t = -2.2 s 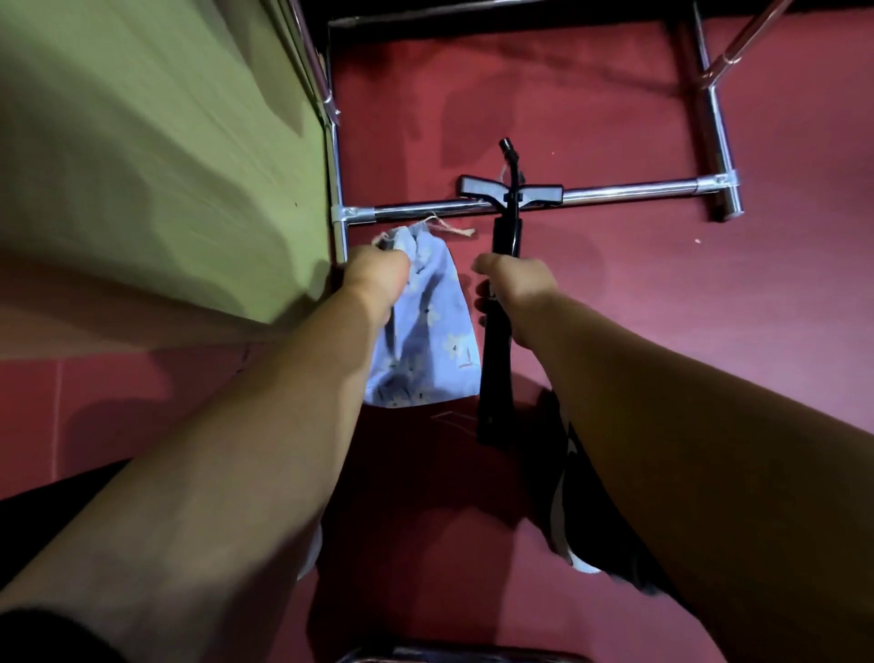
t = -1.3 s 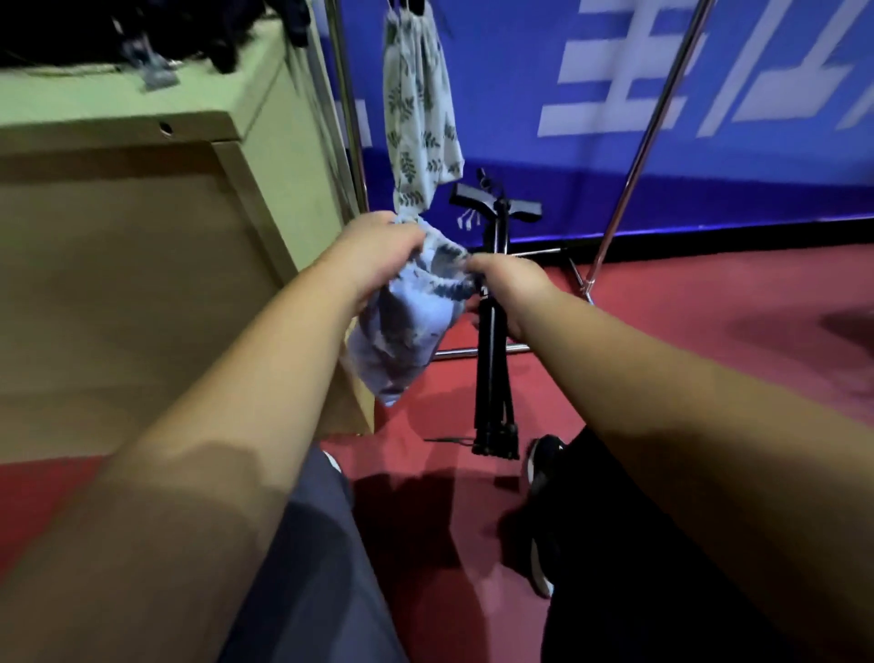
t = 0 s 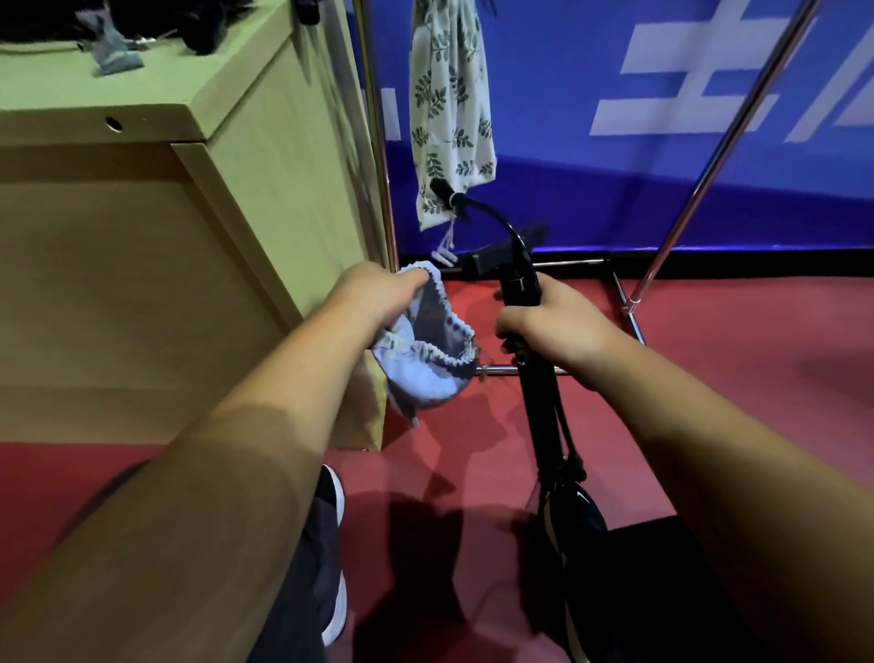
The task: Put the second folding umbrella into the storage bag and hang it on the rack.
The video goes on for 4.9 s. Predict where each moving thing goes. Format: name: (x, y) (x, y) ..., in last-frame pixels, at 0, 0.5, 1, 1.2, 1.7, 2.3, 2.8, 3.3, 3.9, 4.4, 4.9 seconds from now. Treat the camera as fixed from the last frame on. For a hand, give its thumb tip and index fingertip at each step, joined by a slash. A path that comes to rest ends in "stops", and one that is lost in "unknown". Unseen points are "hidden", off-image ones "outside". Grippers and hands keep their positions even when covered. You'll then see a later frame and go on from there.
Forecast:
light blue floral drawstring bag: (425, 349) (435, 350) (434, 347) (422, 326) (414, 334) (397, 363) (389, 371) (421, 382) (417, 372) (388, 400) (441, 406)
black hand pump with hose: (537, 366) (555, 374) (554, 384) (549, 385) (550, 398) (481, 349) (455, 374) (531, 404) (459, 414) (475, 319) (392, 312)
left hand: (423, 272)/(404, 303) (414, 285)/(439, 296) (404, 291)/(423, 295) (395, 289)/(416, 294) (397, 259)/(417, 277) (424, 287)/(415, 304) (429, 298)/(413, 327) (452, 314)/(449, 330) (437, 332)/(452, 341) (418, 372)/(447, 340) (408, 354)/(400, 335)
right hand: (502, 325)/(499, 307) (498, 310)/(499, 320) (488, 333)/(493, 338) (489, 332)/(488, 346) (484, 352)/(492, 362) (462, 372)/(486, 374) (450, 397)/(469, 393) (451, 370)/(477, 393) (446, 348)/(423, 369) (434, 343)/(423, 344) (425, 333)/(435, 350)

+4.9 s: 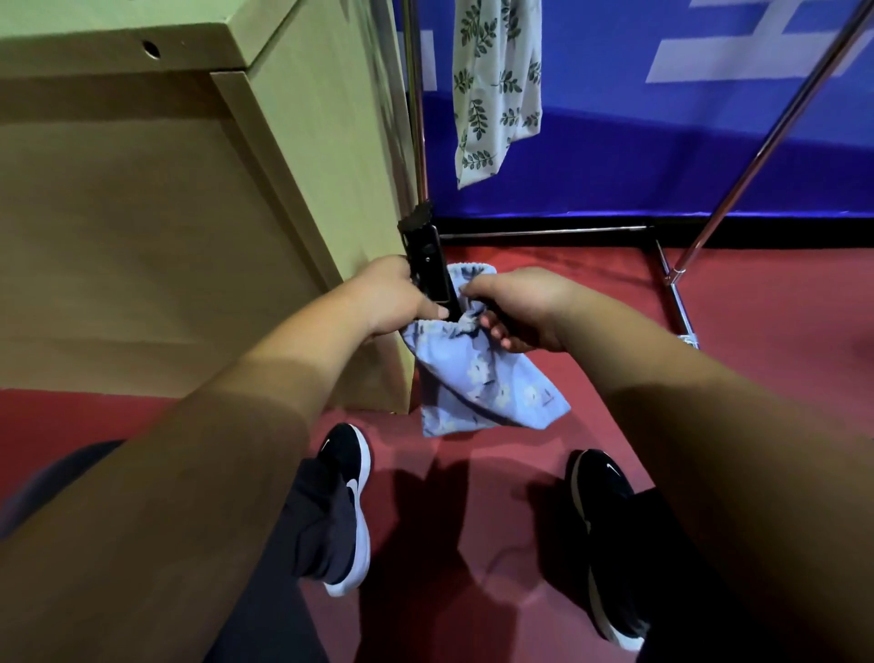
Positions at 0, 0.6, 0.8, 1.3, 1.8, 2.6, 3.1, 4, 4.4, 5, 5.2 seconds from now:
light blue floral drawstring bag: (478, 369) (464, 325) (461, 328) (466, 364) (478, 345) (461, 337) (505, 332) (499, 345) (497, 365) (510, 324) (513, 319)
black hand pump with hose: (430, 271) (450, 259) (462, 258) (467, 275) (454, 286) (431, 282) (474, 295) (484, 302) (488, 302) (497, 268) (482, 262)
left hand: (446, 314)/(437, 295) (439, 294)/(432, 282) (432, 287)/(433, 275) (461, 293)/(448, 297) (437, 248)/(429, 274) (401, 213)/(417, 186) (441, 236)/(441, 208) (470, 230)/(488, 232) (486, 219)/(481, 227) (468, 153)/(476, 188) (470, 157)/(470, 209)
right hand: (464, 293)/(474, 311) (516, 260)/(519, 289) (513, 256)/(520, 284) (481, 283)/(473, 295) (467, 269)/(481, 293) (524, 285)/(516, 306) (559, 269)/(564, 288) (529, 260)/(537, 282) (517, 272)/(502, 260) (570, 173)/(556, 209) (583, 180)/(556, 209)

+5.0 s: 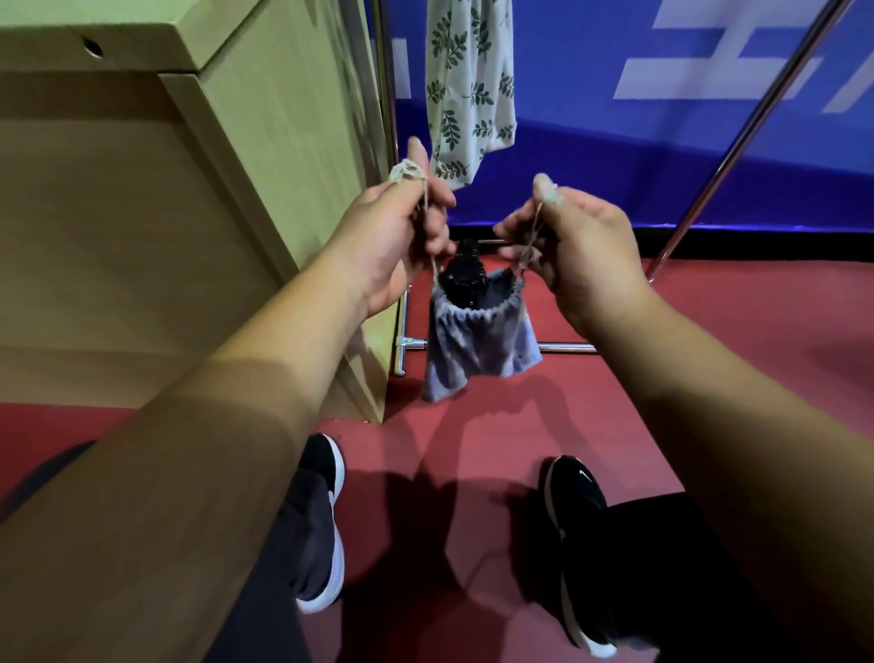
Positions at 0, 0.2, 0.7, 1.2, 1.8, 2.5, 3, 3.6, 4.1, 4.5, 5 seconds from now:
light blue floral drawstring bag: (478, 335) (481, 330) (486, 365) (480, 354) (515, 385) (458, 314) (487, 374) (533, 305) (583, 83) outside outside
black hand pump with hose: (464, 279) (449, 272) (468, 281) (481, 299) (477, 292) (467, 281) (477, 322) (518, 289) (585, 66) outside outside
left hand: (435, 164)/(442, 200) (437, 168)/(437, 220) (423, 179)/(416, 238) (435, 156)/(455, 242) (463, 181)/(416, 256) (501, 165)/(476, 201) (527, 167)/(511, 216) (542, 134)/(544, 145) outside outside outside
right hand: (535, 186)/(522, 221) (549, 193)/(523, 221) (588, 249)/(569, 253) (564, 187)/(532, 223) (586, 218)/(569, 248) (514, 167)/(494, 201) (490, 217)/(479, 231) (550, 141)/(548, 146) outside outside outside

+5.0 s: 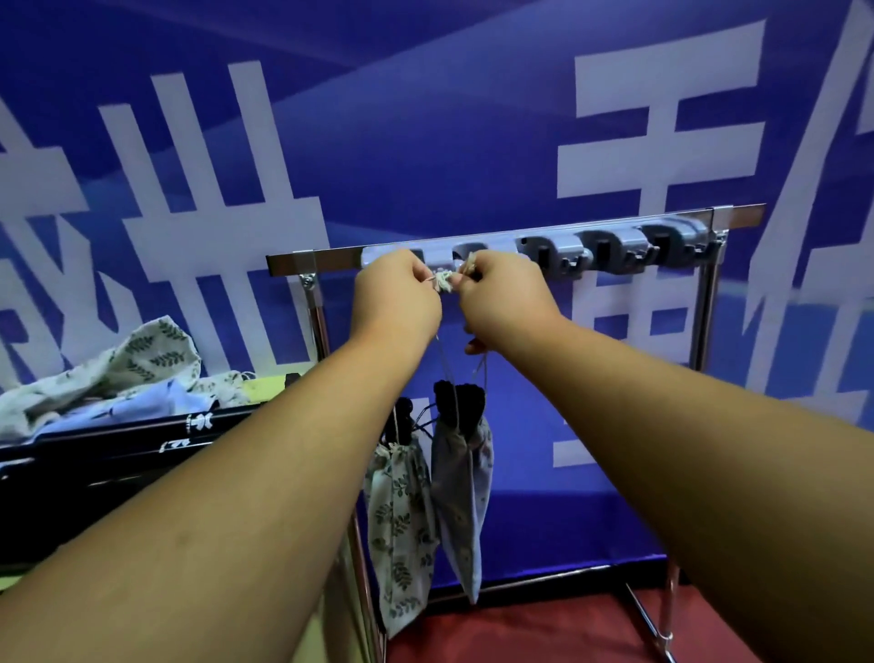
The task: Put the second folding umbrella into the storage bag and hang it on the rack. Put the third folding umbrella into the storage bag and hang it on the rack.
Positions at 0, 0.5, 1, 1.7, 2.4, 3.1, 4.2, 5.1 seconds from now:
light blue floral drawstring bag: (463, 499) (478, 531) (477, 509) (466, 526) stops
white cartoon-print drawstring bag: (38, 403) (38, 403) (38, 403) (38, 403) (38, 403) (6, 396) (291, 330) outside
left hand: (419, 283)/(429, 287) (429, 292)/(431, 302) (398, 350)/(422, 359) (35, 531)/(53, 540) outside (27, 381)/(39, 362) (18, 573)/(102, 520) outside
right hand: (461, 276)/(462, 293) (460, 287)/(458, 304) (470, 337)/(458, 352) (152, 512)/(128, 546) (115, 393)/(95, 407) (119, 412)/(128, 405) (110, 133)/(192, 186) outside

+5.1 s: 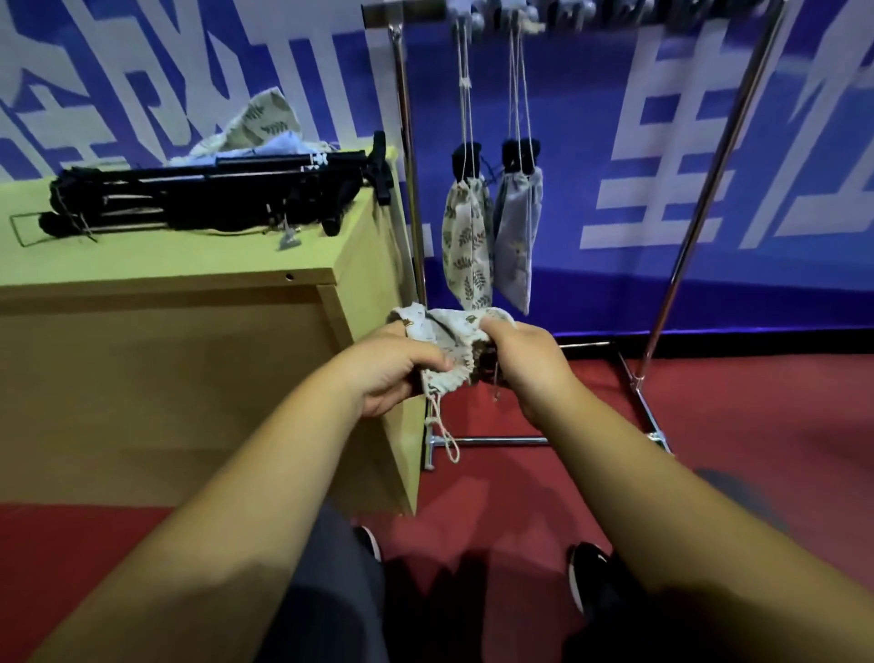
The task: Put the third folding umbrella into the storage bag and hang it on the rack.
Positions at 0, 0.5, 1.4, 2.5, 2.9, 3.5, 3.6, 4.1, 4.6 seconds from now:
white cartoon-print drawstring bag: (448, 344) (482, 410) (425, 406) (269, 416) (261, 398) (278, 400) (282, 401) (305, 407) (390, 407)
small metal inflation needle: hidden hidden hidden hidden (320, 227) (326, 234) (326, 235) (340, 246) hidden
left hand: (448, 373)/(463, 345) (457, 387)/(459, 380) (407, 380)/(410, 375) (296, 335)/(303, 363) (299, 326)/(306, 357) (312, 323)/(317, 356) (316, 321)/(325, 351) (353, 325)/(358, 346) (405, 329)/(418, 343)
right hand: (485, 326)/(473, 343) (480, 365)/(478, 368) (432, 399)/(451, 410) (314, 238)/(303, 223) (326, 230)/(302, 217) (305, 226)/(306, 235) (312, 230)/(316, 241) (350, 261)/(344, 251) (433, 348)/(430, 359)

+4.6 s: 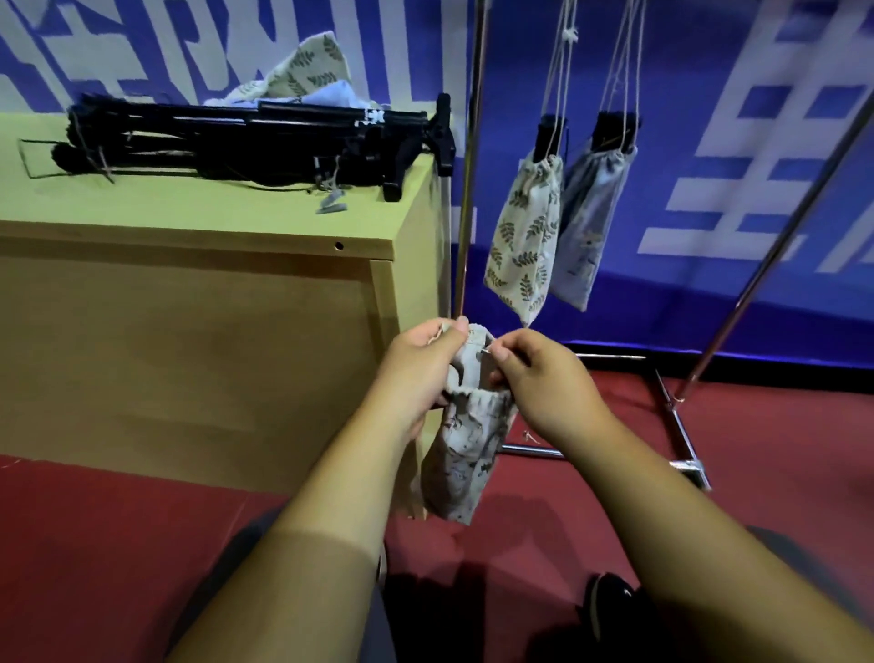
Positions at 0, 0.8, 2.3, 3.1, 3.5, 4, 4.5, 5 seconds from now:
white cartoon-print drawstring bag: (468, 427) (495, 425) (517, 479) stops
left hand: (465, 323)/(477, 341) (500, 340)/(501, 352) (360, 187)/(378, 196) (222, 161)/(240, 183) (227, 134)/(224, 172) (197, 131)/(209, 162) (186, 108)/(219, 157) (203, 104)/(228, 158)
right hand: (496, 349)/(491, 361) (540, 377)/(523, 375) (441, 168)/(411, 176) (295, 119)/(290, 124) (272, 103)/(273, 101) (292, 107)/(290, 95) (300, 118)/(302, 108) (307, 112)/(295, 99)

